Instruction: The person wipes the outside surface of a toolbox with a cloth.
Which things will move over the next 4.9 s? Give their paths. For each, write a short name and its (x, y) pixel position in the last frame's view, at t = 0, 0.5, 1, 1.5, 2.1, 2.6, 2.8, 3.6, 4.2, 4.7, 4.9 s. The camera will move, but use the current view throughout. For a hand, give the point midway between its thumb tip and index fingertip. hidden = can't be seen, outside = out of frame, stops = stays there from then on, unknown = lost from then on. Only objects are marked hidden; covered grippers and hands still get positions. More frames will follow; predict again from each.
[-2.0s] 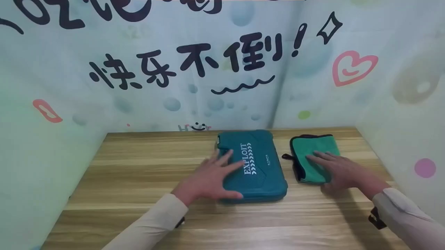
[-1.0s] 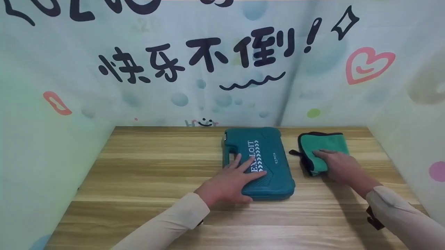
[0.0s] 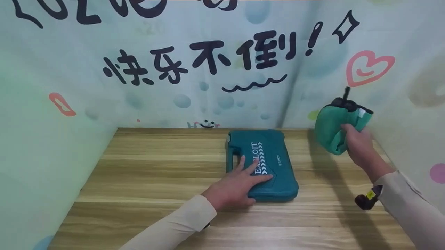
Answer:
green cloth with black trim: (341, 126) (277, 141) (276, 138) (275, 135) (275, 135) (258, 136) (251, 137) (249, 137) (247, 140) (241, 147) (241, 149)
right hand: (339, 118) (281, 140) (272, 140) (268, 134) (266, 133) unknown

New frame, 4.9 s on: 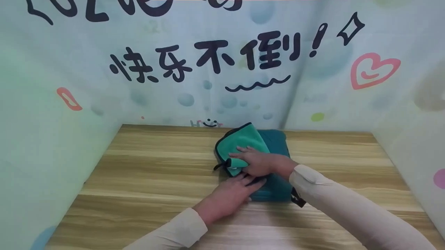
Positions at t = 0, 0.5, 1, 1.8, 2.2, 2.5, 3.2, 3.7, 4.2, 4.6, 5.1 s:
green cloth with black trim: (242, 149) (242, 151) (251, 142) (262, 139) (262, 139) (260, 142) (261, 160) (260, 160) (267, 142) (271, 139) (270, 139)
left hand: (258, 185) (257, 185) (257, 185) (244, 176) stops
right hand: (235, 157) (237, 160) (247, 145) (255, 135) (254, 138) (253, 147) (253, 172) (256, 168) (261, 146) (265, 137) (265, 139)

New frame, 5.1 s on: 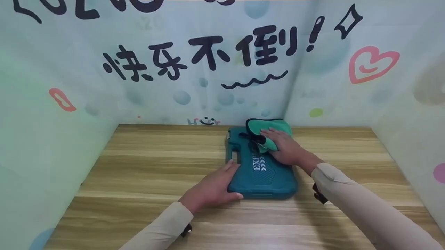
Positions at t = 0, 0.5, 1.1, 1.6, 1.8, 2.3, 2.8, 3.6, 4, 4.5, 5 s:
green cloth with black trim: (268, 136) (271, 139) (272, 157) (272, 166) (272, 165) (265, 171) (252, 175) (259, 171) (269, 151) (273, 137) (270, 137)
right hand: (263, 136) (264, 142) (266, 164) (265, 173) (265, 173) (252, 177) (236, 182) (256, 183) (268, 160) (271, 139) (257, 135)

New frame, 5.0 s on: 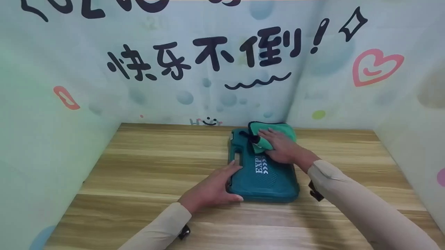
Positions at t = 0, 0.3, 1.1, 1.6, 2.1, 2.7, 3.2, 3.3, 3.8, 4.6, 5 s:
green cloth with black trim: (272, 138) (262, 139) (255, 159) (253, 173) (265, 164) (286, 140) (296, 142) (297, 142) (294, 137) (300, 147) (302, 155)
left hand: (242, 176) (242, 177) (243, 175) (239, 182) (242, 176) (242, 175) (267, 176) stops
right hand: (259, 136) (248, 138) (240, 165) (244, 184) (259, 172) (284, 139) (289, 134) (289, 133) (286, 130) (290, 144) (290, 154)

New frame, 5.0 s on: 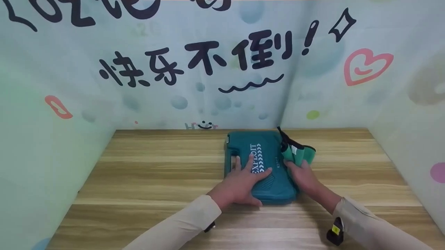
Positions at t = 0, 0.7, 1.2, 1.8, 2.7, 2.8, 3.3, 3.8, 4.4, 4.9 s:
green cloth with black trim: (298, 157) (302, 174) (299, 170) (294, 150) (291, 140) (291, 140) (296, 152) (300, 164) (303, 176) (301, 172)
right hand: (286, 156) (288, 171) (287, 162) (283, 141) (280, 133) (281, 133) (282, 146) (287, 160) (290, 170) (289, 161)

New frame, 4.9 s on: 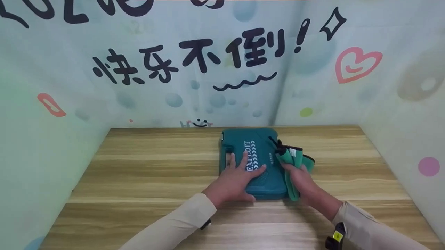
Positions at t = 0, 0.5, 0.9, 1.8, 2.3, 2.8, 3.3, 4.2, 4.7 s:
green cloth with black trim: (294, 167) (290, 152) (288, 145) (287, 124) (277, 129) (263, 126) (244, 127) (226, 129) (230, 128)
right hand: (283, 157) (279, 143) (278, 137) (285, 117) (268, 124) (254, 124) (237, 123) (222, 127) (227, 124)

